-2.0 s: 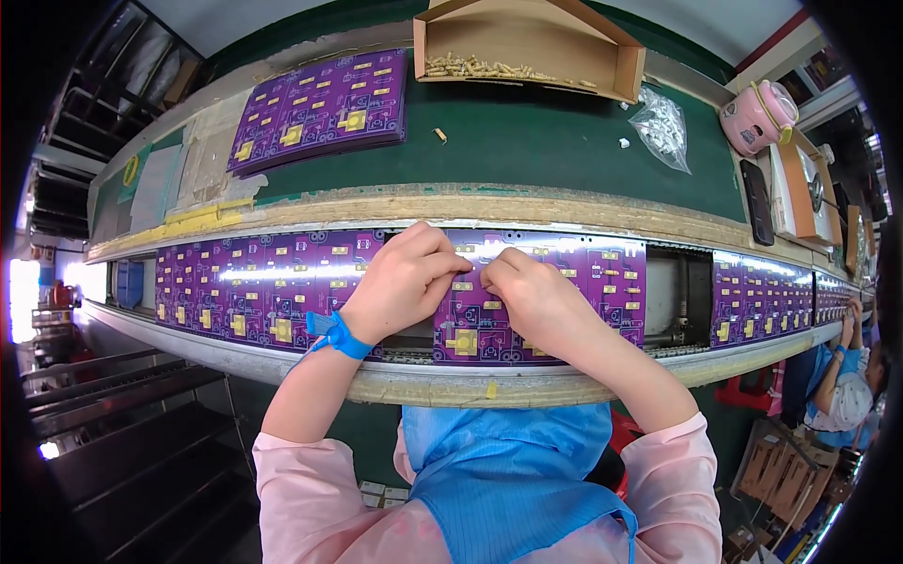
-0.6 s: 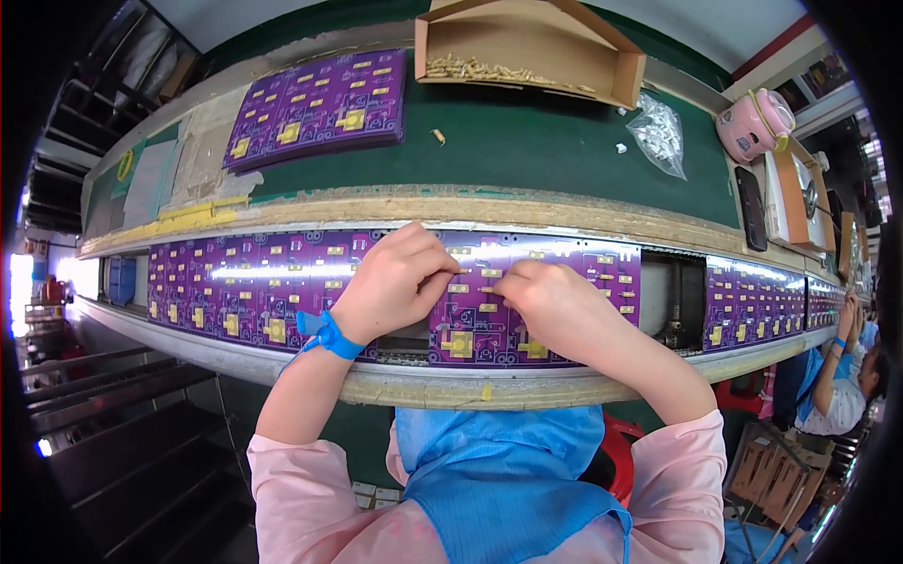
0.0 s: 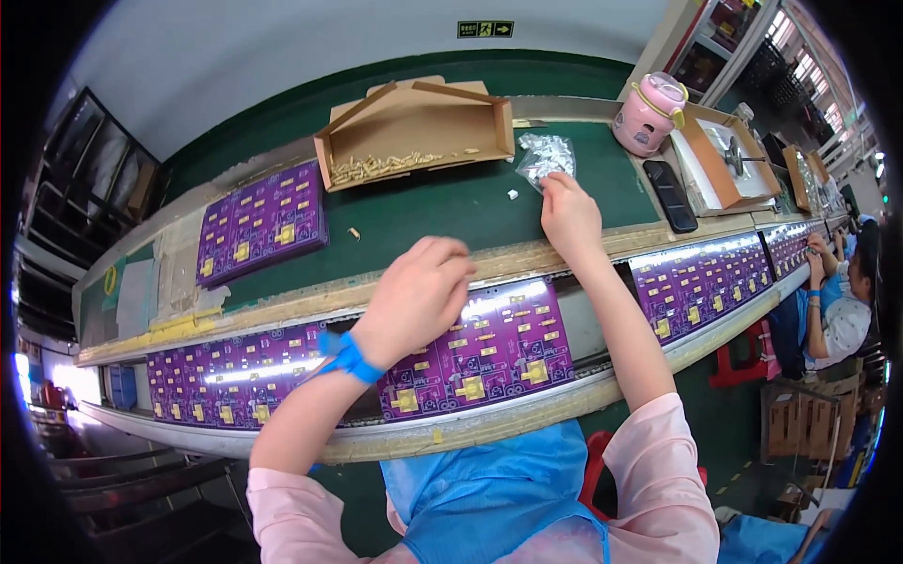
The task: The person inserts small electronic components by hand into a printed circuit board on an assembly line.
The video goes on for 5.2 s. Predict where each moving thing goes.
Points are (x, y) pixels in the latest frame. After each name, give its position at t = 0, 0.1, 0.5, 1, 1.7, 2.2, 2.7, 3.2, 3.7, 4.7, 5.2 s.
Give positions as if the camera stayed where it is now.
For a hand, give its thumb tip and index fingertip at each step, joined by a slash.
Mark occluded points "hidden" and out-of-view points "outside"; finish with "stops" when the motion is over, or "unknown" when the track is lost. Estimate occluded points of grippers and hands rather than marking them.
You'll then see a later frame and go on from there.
small white connector: (512, 193) (512, 193) (512, 193) (512, 193) hidden hidden (489, 196) hidden hidden hidden hidden
left hand: (461, 281)/(468, 268) (486, 247)/(491, 231) (513, 196)/(507, 158) (498, 214)/(511, 195) (510, 225)/(513, 213) (505, 226)/(507, 213) (482, 181)/(491, 178) (519, 367)/(518, 360) (487, 365)/(487, 359) (477, 370)/(478, 362) (482, 374)/(483, 353)
right hand: (549, 193)/(545, 183) (553, 191)/(548, 182) (553, 208)/(546, 204) (542, 206)/(537, 193) (546, 211)/(539, 203) (545, 215)/(540, 204) (568, 190)/(556, 181) (557, 355)/(544, 338) (557, 351)/(545, 338) (555, 355)/(543, 350) (553, 346)/(548, 340)

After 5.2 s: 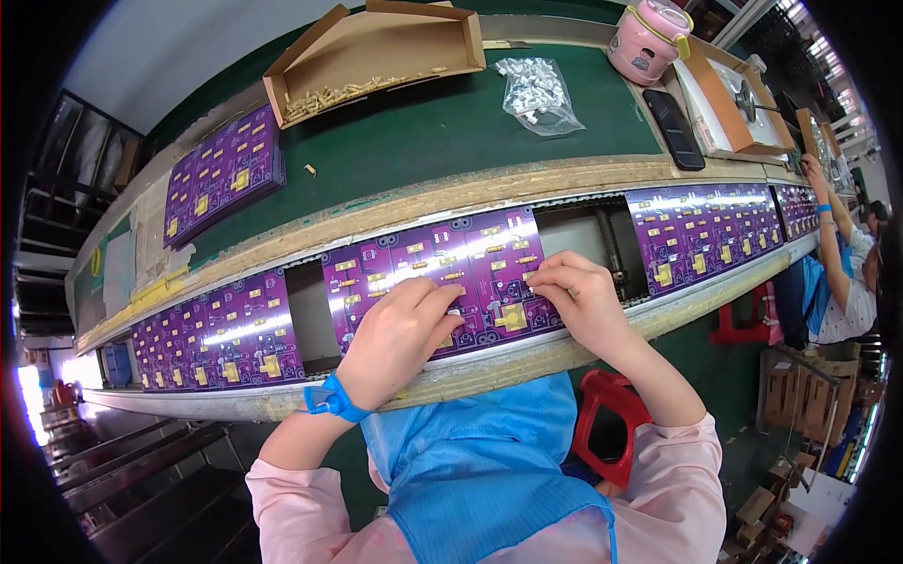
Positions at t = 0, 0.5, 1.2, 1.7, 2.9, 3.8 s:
left hand: (453, 319)/(455, 294) (364, 318)/(375, 267) (385, 350)/(385, 328) (347, 353)/(354, 339) (260, 358)/(259, 348) (287, 354)/(283, 343)
right hand: (539, 288)/(534, 281) (536, 295)/(530, 285) (550, 299)/(545, 273) (509, 330)/(495, 312) (404, 327)/(391, 321) (393, 374)/(374, 355)

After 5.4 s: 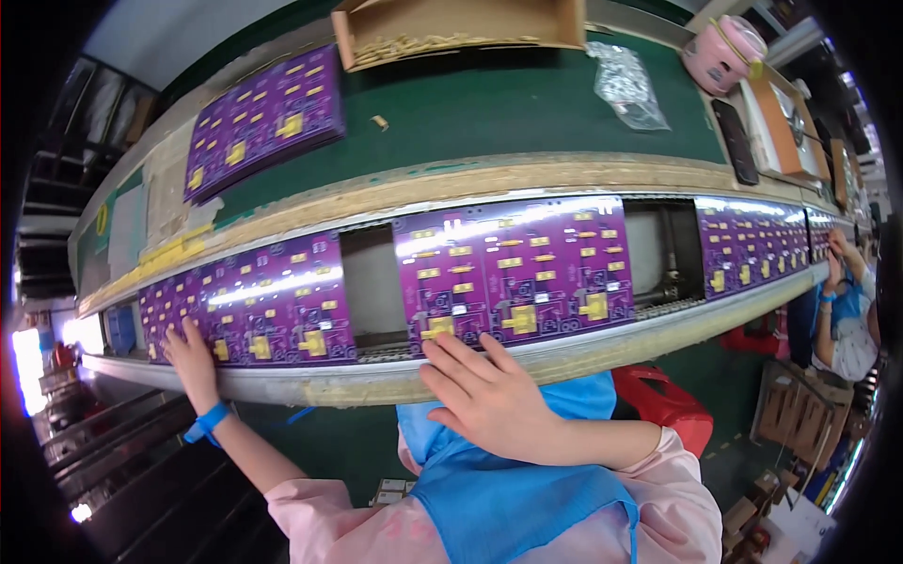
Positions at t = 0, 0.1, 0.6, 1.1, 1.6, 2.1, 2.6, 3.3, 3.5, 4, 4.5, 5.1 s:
cardboard box of resistors: (459, 25) (459, 25) (459, 25) (459, 25) (459, 25) (459, 25) (476, 14) (475, 19) (477, 20) (477, 28) stops
purple circuit board panel: (515, 274) (528, 271) (571, 265) (633, 260) (647, 254) stops
purple circuit board panel: (265, 305) (272, 297) (340, 290) (390, 284) (410, 281) (431, 285) (443, 280) stops
purple circuit board panel: (168, 320) (173, 310) (209, 307) (234, 298) (246, 296) (254, 304) stops
left hand: (203, 320)/(184, 313) (204, 314)/(183, 311) (248, 299)/(210, 312) (287, 293)/(238, 310) (301, 292)/(254, 309) (344, 314)/(299, 289) (448, 63)/(445, 49) (419, 92)/(421, 86) (426, 93)/(427, 91) (443, 130)/(449, 118) (490, 232)/(492, 222) (500, 248)/(508, 232)
right hand: (441, 410)/(436, 367) (443, 411)/(439, 364) (482, 395)/(484, 356) (549, 370)/(551, 347) (572, 354)/(573, 343) (626, 289)/(626, 270) (488, 39)/(494, 35) (484, 81)/(483, 75) (488, 83)/(487, 80) (566, 167)/(555, 160) (559, 254)/(553, 245) (556, 266)/(551, 258)

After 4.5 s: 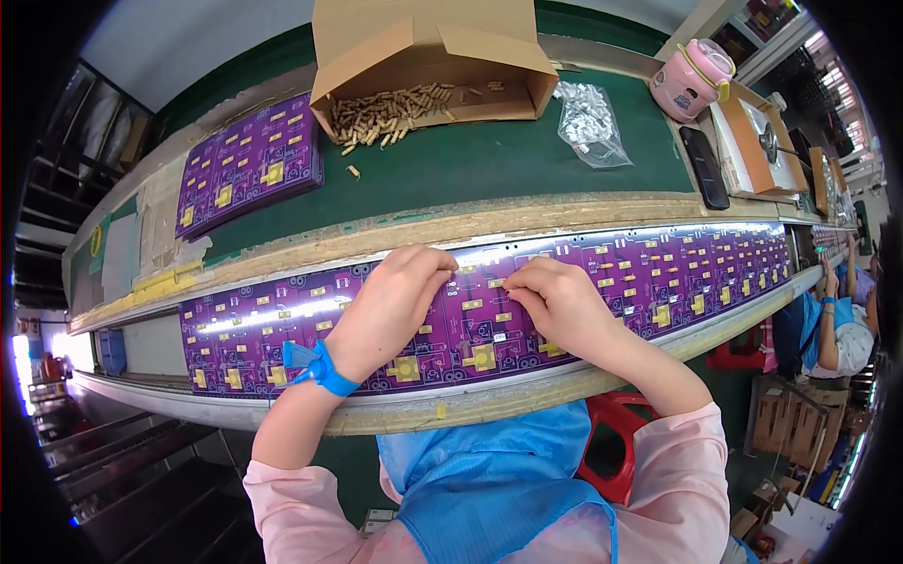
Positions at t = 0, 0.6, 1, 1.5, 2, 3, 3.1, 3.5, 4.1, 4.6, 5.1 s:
small beige resistor: (353, 171) (353, 171) (353, 171) (353, 171) (353, 171) (353, 171) (353, 171) (353, 171) (353, 171) (353, 171) (366, 218)
left hand: (445, 277)/(448, 267) (457, 291)/(463, 275) (460, 287)/(466, 275) (457, 286)/(460, 275) (461, 295)/(474, 282) (463, 298)/(470, 287) (462, 299)/(470, 287) (457, 296)/(468, 285) (452, 295)/(464, 284) (446, 292)/(464, 281) (330, 195)/(344, 177)
right hand: (516, 292)/(510, 285) (513, 305)/(507, 298) (513, 304)/(505, 298) (516, 302)/(509, 295) (421, 140)/(417, 120) (420, 125)/(420, 117) (423, 126)/(422, 118) (445, 140)/(445, 142) (471, 415)/(472, 406) (486, 412)/(491, 405) (509, 394)/(500, 388)

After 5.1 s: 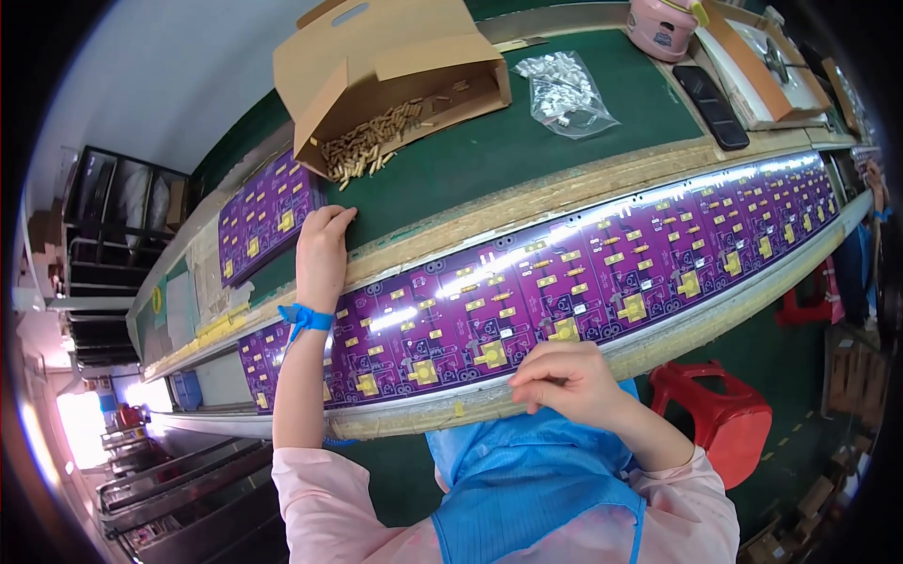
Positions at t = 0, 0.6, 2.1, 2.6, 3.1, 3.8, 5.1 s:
purple circuit board panel: (621, 266) (621, 266) (621, 266) (621, 266) (618, 266) (629, 264) (700, 233)
purple circuit board panel: (418, 327) (418, 327) (418, 327) (428, 328) (428, 325) (434, 321) (524, 297)
purple circuit board panel: (275, 367) (275, 367) (275, 367) (275, 367) (275, 367) (275, 367) (299, 360)
purple circuit board panel: (755, 220) (755, 220) (755, 220) (755, 220) (749, 218) (756, 221) (789, 202)
small beige resistor: (369, 243) (395, 294) hidden hidden hidden hidden hidden
left hand: (341, 228)/(350, 209) (388, 297)/(391, 284) (402, 307)/(406, 298) (409, 315)/(414, 304) (403, 322)/(405, 313) (364, 372)/(339, 276) (290, 362)/(256, 358)
right hand: (518, 388)/(508, 383) (446, 307)/(443, 300) (467, 357)/(456, 341) (451, 427)/(436, 404) (443, 425)/(433, 404) (420, 435)/(407, 399) (565, 132)/(566, 128)

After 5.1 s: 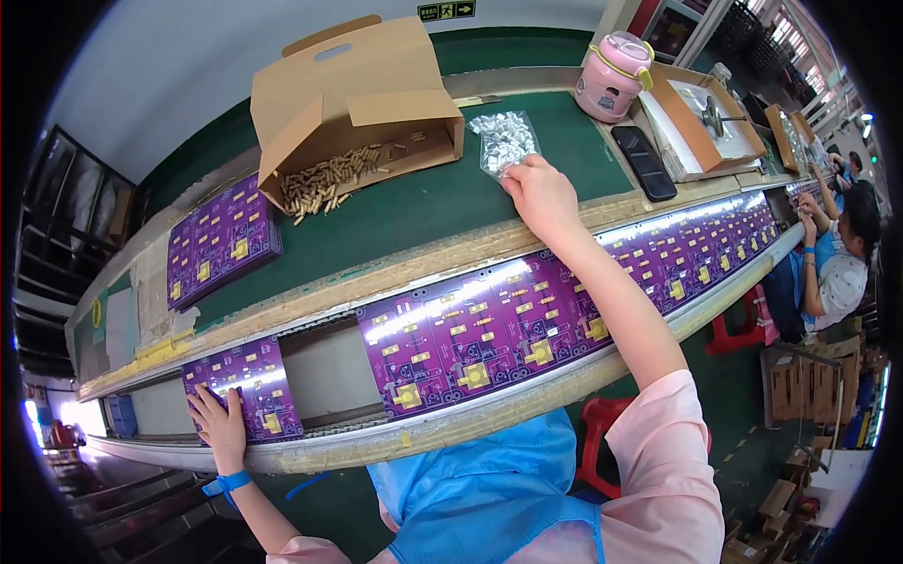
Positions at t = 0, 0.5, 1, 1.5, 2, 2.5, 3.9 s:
purple circuit board panel: (631, 268) (631, 268) (631, 268) (631, 268) (642, 271) (661, 264) (661, 264)
purple circuit board panel: (467, 334) (467, 334) (467, 334) (467, 334) (502, 322) (535, 313) (535, 313)
purple circuit board panel: (240, 392) (295, 379) (304, 378) (314, 376) (325, 374) (353, 367) (353, 367)
left hand: (231, 394)/(196, 386) (290, 381)/(240, 374) unknown
right hand: (509, 182)/(510, 179) (526, 234)/(523, 225) (501, 349)/(492, 336) (505, 362)/(487, 352) (486, 277)/(480, 250) (345, 187)/(340, 162) (502, 303)/(499, 298)

